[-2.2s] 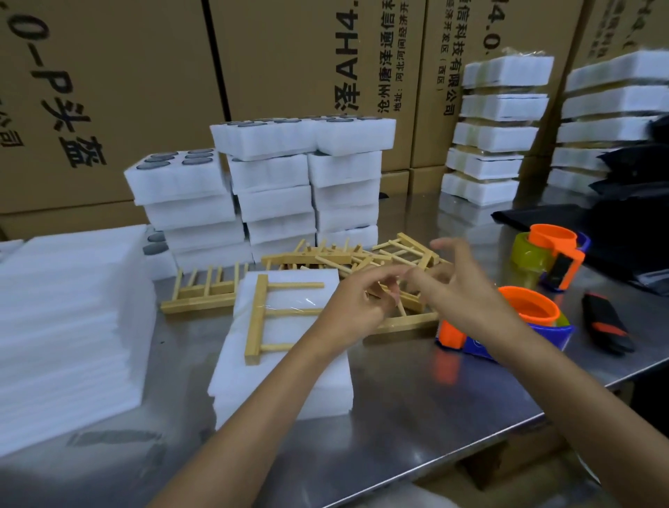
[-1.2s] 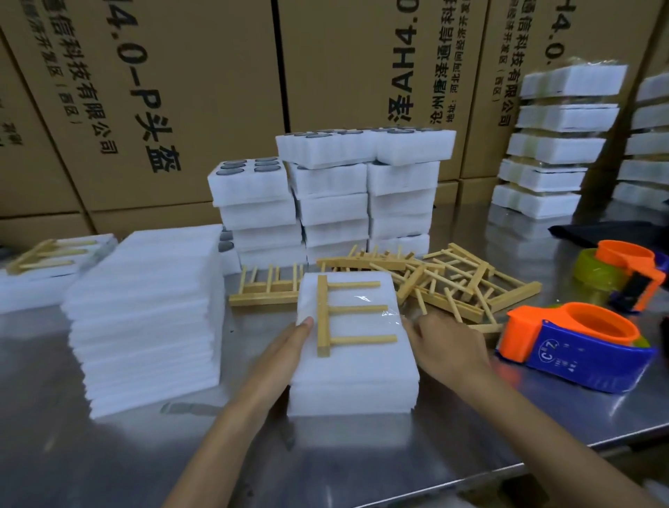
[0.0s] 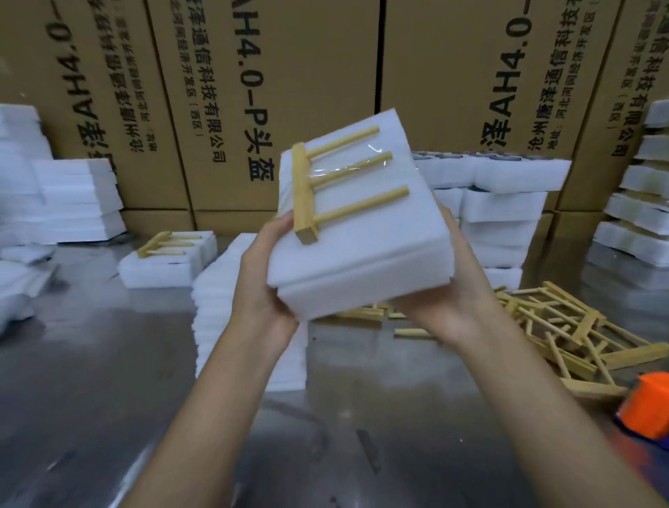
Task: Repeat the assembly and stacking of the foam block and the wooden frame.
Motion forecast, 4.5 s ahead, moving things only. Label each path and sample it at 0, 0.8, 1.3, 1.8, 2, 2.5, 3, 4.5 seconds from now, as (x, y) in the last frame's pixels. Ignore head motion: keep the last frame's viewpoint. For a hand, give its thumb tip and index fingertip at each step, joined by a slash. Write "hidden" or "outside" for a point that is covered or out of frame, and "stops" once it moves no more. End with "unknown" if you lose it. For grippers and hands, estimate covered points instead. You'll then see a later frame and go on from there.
taped foam block and wooden frame bundle: (361, 215) (168, 200) (174, 203) (176, 226) stops
foam block holding six cups: (344, 195) (344, 195) (344, 195) (344, 195) (344, 195) (347, 190) (357, 192) (403, 363)
left hand: (301, 219)/(317, 211) (130, 232)/(129, 221) (156, 199)/(149, 211) (170, 226)/(127, 235) (229, 204)/(224, 187) (335, 202)/(326, 185) (341, 229)/(329, 214) (500, 390)/(456, 362)
right hand: (413, 196)/(376, 200) (292, 225)/(312, 210) (341, 308)/(341, 307) (343, 306)/(339, 310) (345, 307)/(339, 310) (360, 310)/(351, 310) (392, 321)/(381, 317) (464, 339)/(449, 327)

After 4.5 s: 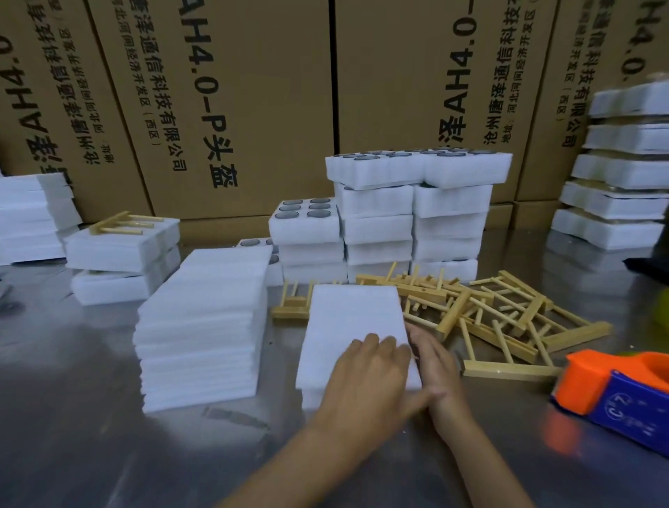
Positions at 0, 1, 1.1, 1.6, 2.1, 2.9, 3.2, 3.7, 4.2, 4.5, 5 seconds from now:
foam block holding six cups: (353, 361) (369, 365) (369, 365) (367, 365) (368, 366) (369, 365) (369, 367) (368, 364) (369, 368) (368, 369) (363, 373)
thin white foam sheet: (358, 330) (366, 333) (366, 333) (366, 332) (366, 340) (365, 334) (366, 336) (364, 333) (366, 335) (365, 337) (366, 341)
three-peg wooden frame: hidden hidden hidden (468, 282) (367, 317) (362, 342) (349, 333) (374, 322) (360, 325) (337, 318) (354, 324)
left hand: (435, 380)/(398, 356) (335, 307)/(333, 287) (335, 307)/(332, 287) (333, 300)/(321, 280) (331, 304)/(323, 281) (333, 304)/(325, 283) (333, 303)/(324, 283) (335, 302)/(329, 284) (359, 307)/(338, 282) (332, 302)/(332, 277) (348, 311)/(358, 309)
right hand: (411, 333)/(396, 322) (445, 318)/(442, 319) (438, 327)/(438, 324) (497, 291)/(495, 286) (402, 301)/(398, 293) (396, 319)/(385, 325) (380, 333)/(367, 316) (386, 326)/(379, 318) (383, 320)/(379, 296) (447, 303)/(449, 292) (534, 324)/(531, 312)

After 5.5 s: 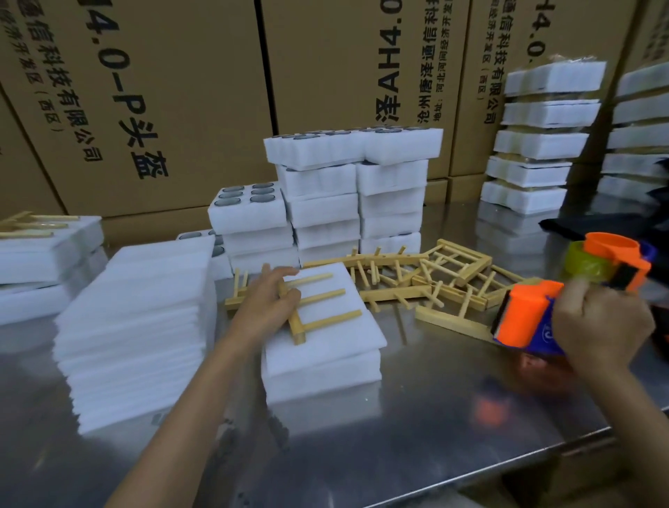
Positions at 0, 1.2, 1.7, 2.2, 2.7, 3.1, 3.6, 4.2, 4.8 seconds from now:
orange and blue tape dispenser: (549, 319) (393, 266) (453, 263) (458, 255) (457, 256) (463, 259) (469, 259) (473, 260) (479, 265)
left hand: (296, 290)/(304, 271) (323, 270)/(344, 268) (109, 213)/(119, 222) (214, 280)/(228, 253) (270, 314)/(258, 296) (270, 318)/(222, 288) (259, 317)/(266, 333) (314, 278)/(295, 298) (313, 281)/(298, 318)
right hand: (585, 279)/(585, 313) (384, 202)/(394, 227) (432, 208)/(452, 229) (415, 218)/(442, 226) (420, 220)/(445, 223) (426, 227)/(449, 225) (434, 229)/(450, 219) (437, 228)/(457, 219) (442, 231)/(460, 226)

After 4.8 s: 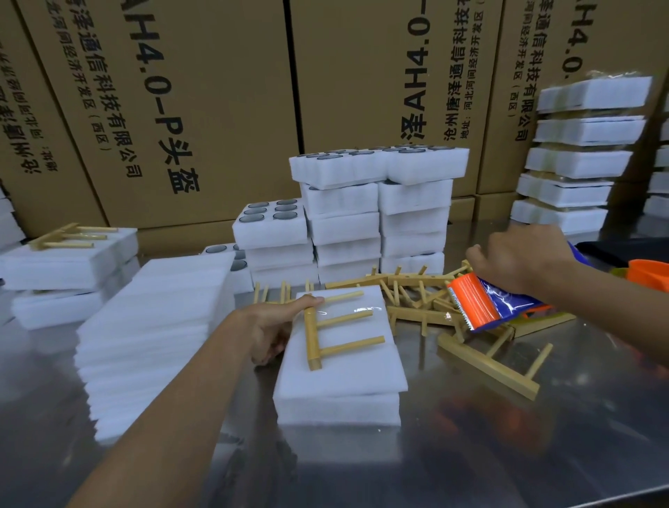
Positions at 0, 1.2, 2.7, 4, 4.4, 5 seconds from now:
foam block holding six cups: (339, 372) (351, 359) (335, 379) (115, 237) outside (3, 355)
thin white foam sheet: (340, 341) (318, 358) (307, 374) (113, 206) outside (5, 334)
three-peg wooden frame: (328, 324) (276, 345) (271, 365) (74, 192) outside outside
orange and blue tape dispenser: (504, 294) (441, 301) (456, 373) (480, 373) stops
left hand: (329, 302)/(313, 337) (260, 303)/(269, 316) (251, 313)/(274, 308) (44, 219)/(59, 225) outside outside
right hand: (464, 255)/(485, 250) (420, 258)/(435, 253) (458, 339)/(477, 362) (343, 278)/(334, 280) (354, 299)/(345, 302) (335, 319)/(324, 324)

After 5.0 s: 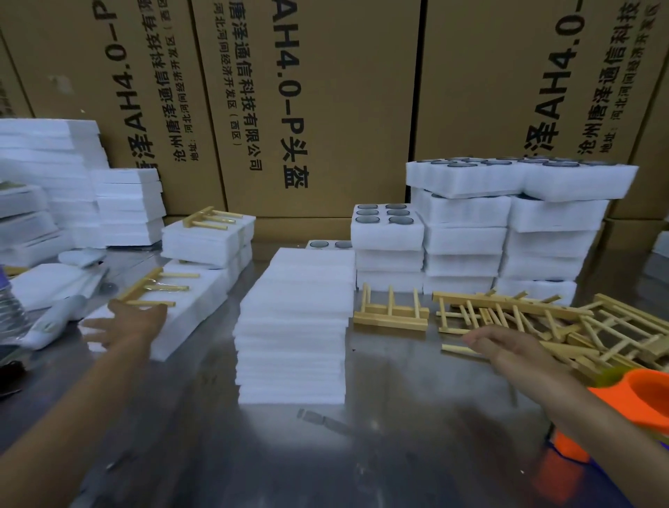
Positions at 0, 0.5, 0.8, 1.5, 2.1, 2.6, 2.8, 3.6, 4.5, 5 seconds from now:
foam block holding six cups: (162, 311) (149, 315) stops
orange and blue tape dispenser: (622, 419) (622, 419) (622, 419) (622, 419) (622, 419) (622, 419) (622, 419) (614, 435) (608, 435) (659, 454)
foam block holding six cups: (387, 226) (387, 226) (400, 226) (368, 184) (457, 351) (364, 355) (363, 354) (366, 359) (366, 359) (353, 353)
left hand: (165, 314)/(119, 314) (357, 221)/(343, 221) (392, 239)/(389, 214) (365, 215)/(374, 189) (447, 405)/(462, 355) (353, 392)/(371, 354) (351, 410)/(368, 358) (508, 413)/(532, 394) (363, 273)/(366, 261) (305, 246)/(298, 251)
right hand: (470, 337)/(457, 340) (415, 382)/(409, 379) (422, 376)/(410, 373) (429, 376)/(419, 383) (521, 369)/(487, 363) (503, 373)/(485, 359) (551, 370)/(534, 346) (635, 384)/(651, 448) (606, 370)/(613, 351) (376, 408)/(376, 358)

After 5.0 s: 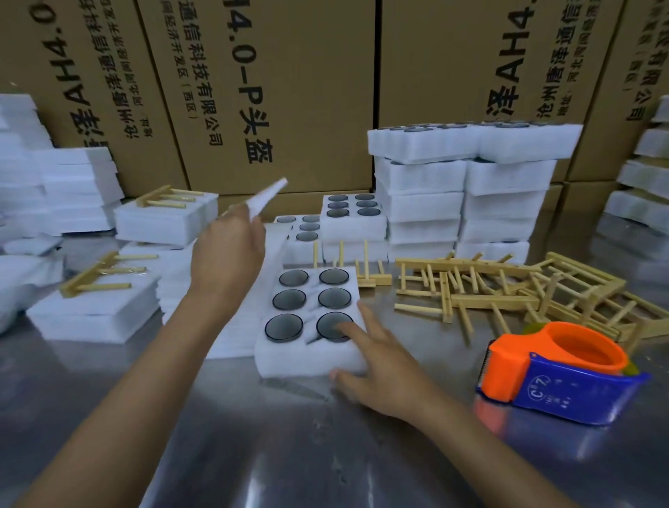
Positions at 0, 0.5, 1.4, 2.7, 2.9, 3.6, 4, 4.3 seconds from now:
orange and blue tape dispenser: (559, 370) (559, 370) (559, 370) (559, 370) (563, 379) (640, 345) (618, 343) (567, 319)
foam block holding six cups: (310, 319) (346, 359) (380, 381) stops
thin white foam sheet: (251, 207) (343, 330) (369, 340) (432, 377) stops
three-peg wooden frame: (433, 296) (433, 296) (430, 283) (358, 321) (361, 319) (358, 303) stops
left hand: (254, 216)/(248, 223) (431, 334)/(390, 355) (361, 313)/(333, 287) (356, 293)/(358, 303) (358, 292)/(343, 278) (480, 309)/(502, 306) (472, 289)/(496, 304) (445, 282)/(457, 294)
right hand: (332, 369)/(333, 323) (379, 413)/(372, 349) (444, 285)/(441, 282) (526, 302)/(544, 330) (538, 328)/(564, 368) (615, 258)/(615, 322) (590, 259)/(591, 320) (523, 262)/(542, 266)

